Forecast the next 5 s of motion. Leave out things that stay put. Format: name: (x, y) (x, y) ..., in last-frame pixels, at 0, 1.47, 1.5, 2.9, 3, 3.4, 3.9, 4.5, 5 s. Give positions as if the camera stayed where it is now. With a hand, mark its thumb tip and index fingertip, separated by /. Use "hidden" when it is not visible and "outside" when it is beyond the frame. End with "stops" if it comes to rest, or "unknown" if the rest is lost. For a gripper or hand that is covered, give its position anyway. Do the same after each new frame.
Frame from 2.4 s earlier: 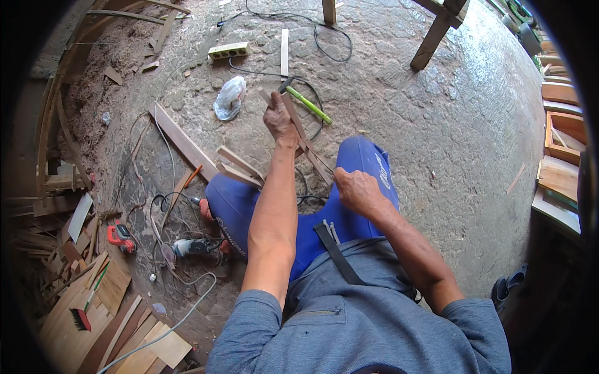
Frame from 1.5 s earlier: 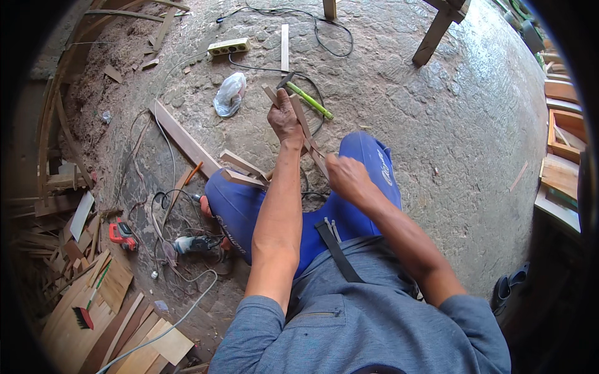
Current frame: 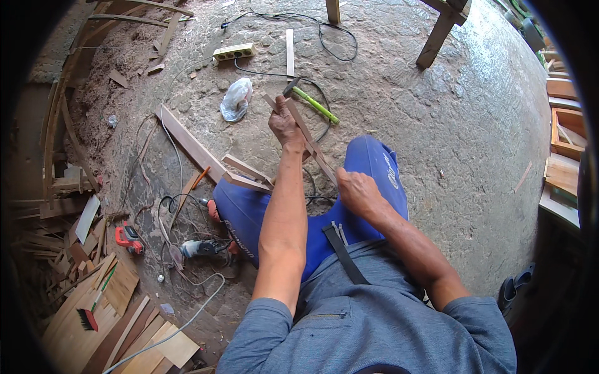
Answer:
right hand: (343, 181)/(343, 178) (340, 179)/(342, 178) (341, 180)/(343, 180) (326, 162)/(327, 162) (329, 166)/(330, 164) (344, 182)/(348, 182) (339, 177)/(344, 177) (348, 188)/(351, 187) (333, 176)/(335, 176)

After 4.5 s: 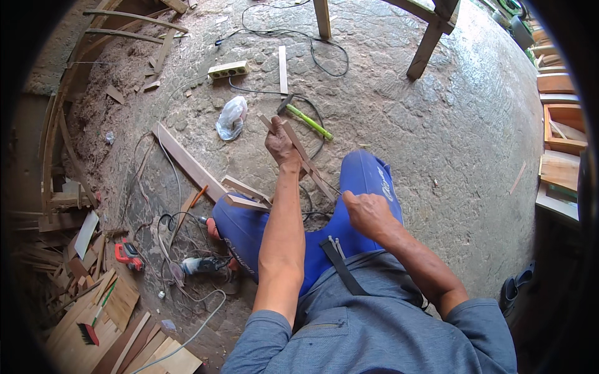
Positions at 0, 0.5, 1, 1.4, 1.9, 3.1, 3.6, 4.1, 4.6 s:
right hand: (343, 203)/(347, 202) (328, 192)/(331, 192) (322, 185)/(324, 182) (326, 188)/(327, 186) (330, 192)/(331, 186) (327, 191)/(327, 185) (324, 188)/(324, 184) (331, 192)/(331, 187) (326, 187)/(325, 182)

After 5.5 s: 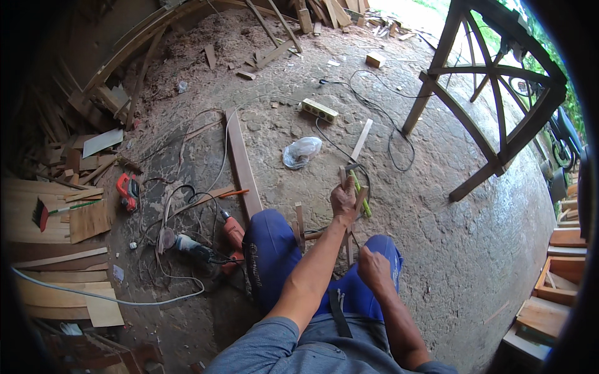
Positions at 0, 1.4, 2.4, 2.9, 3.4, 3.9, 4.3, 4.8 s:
wooden dowel with two attached slats: (303, 232) (307, 232) (302, 230) (301, 228) (303, 229) (298, 233) (293, 228) (292, 223)
left hand: (351, 175)/(354, 190) (357, 176)/(357, 191) (352, 176)/(354, 193) (350, 177)/(351, 192) (357, 179)/(357, 194) (352, 179)/(353, 196) (351, 176)/(353, 191) (347, 191)/(347, 203)
right hand: (361, 256)/(362, 255) (360, 248)/(361, 248) (363, 264)/(364, 263) (357, 253)/(358, 251) (360, 256)/(361, 256) (356, 251)/(357, 251) (357, 256)/(358, 254) (349, 244)/(350, 243)

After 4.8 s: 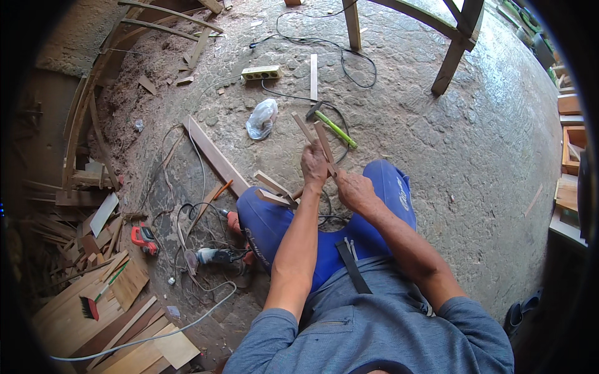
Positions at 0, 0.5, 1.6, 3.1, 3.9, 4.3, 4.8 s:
left hand: (312, 136)/(322, 147) (317, 138)/(316, 151) (295, 129)/(313, 144) (305, 131)/(319, 147) (294, 130)/(314, 144) stops
right hand: (344, 185)/(346, 183) (359, 198)/(362, 196) (351, 195)/(354, 193) (352, 195)/(354, 194) (365, 204)/(367, 203) (354, 199)/(357, 200) (359, 201)/(360, 200)

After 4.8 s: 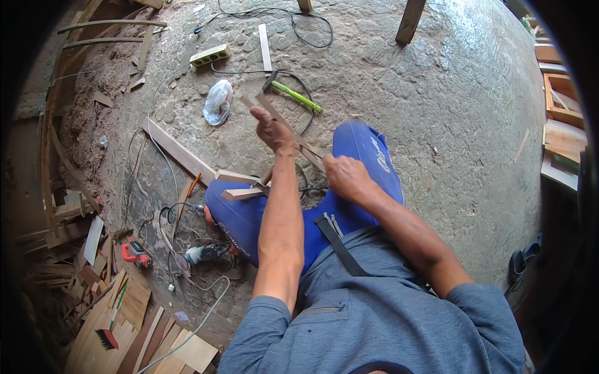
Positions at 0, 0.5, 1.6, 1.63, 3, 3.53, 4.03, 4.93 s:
orange hacksaw blade: (315, 154) hidden (322, 162) (317, 157) (319, 153) (349, 141) (374, 131) (374, 131)
wooden dowel with two attached slats: (247, 186) (251, 186) (252, 186) (254, 186) (252, 185) (248, 188) (249, 190) (208, 187)
shaped wooden slat: (294, 137) (299, 140) (305, 145) (305, 145) (300, 135) (333, 111) stops
shaped wooden slat: (285, 136) (289, 138) (294, 142) (296, 141) (291, 138) (283, 132) (286, 139) (310, 124)
left hand: (252, 106)/(273, 120) (256, 106)/(281, 118) (266, 110)/(290, 124) (266, 109)/(289, 124) (264, 111)/(291, 125) (247, 113)/(279, 125) (257, 125)/(284, 132) (250, 150)/(243, 144)
right hand: (333, 170)/(335, 168) (322, 162)/(323, 161) (334, 173)/(337, 172) (330, 171)/(333, 170) (336, 173)/(340, 174) (384, 152)/(387, 153) (332, 150)/(331, 135) (303, 122)/(303, 130)

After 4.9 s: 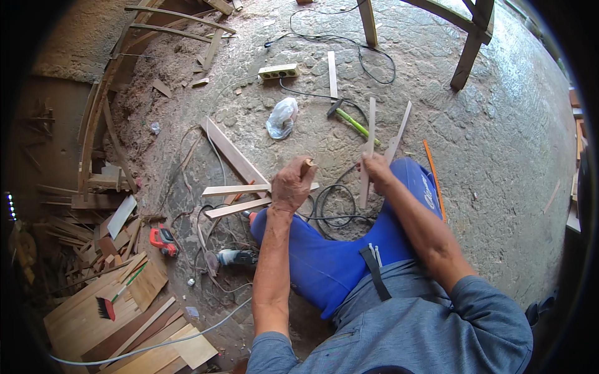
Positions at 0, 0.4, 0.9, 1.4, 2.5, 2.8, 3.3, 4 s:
wooden dowel with two attached slats: (267, 194) (264, 198) (267, 181) (266, 159) (244, 152) (285, 112) (242, 159) (253, 157)
shaped wooden slat: (368, 154) (359, 182) (354, 179) stops
left hand: (315, 168)/(309, 161) (285, 165)/(282, 161) (299, 157)/(294, 147) (265, 163)/(292, 167) (255, 149)/(266, 147) (284, 123)/(300, 117) (255, 154)/(264, 154) (263, 153)/(271, 154)
right hand: (361, 152)/(360, 159) (353, 183)/(357, 184) (316, 194)/(316, 178) (310, 166)/(305, 148) (371, 166)/(370, 159) (376, 166)/(376, 160) (417, 159)/(417, 152) (421, 218)/(428, 199)

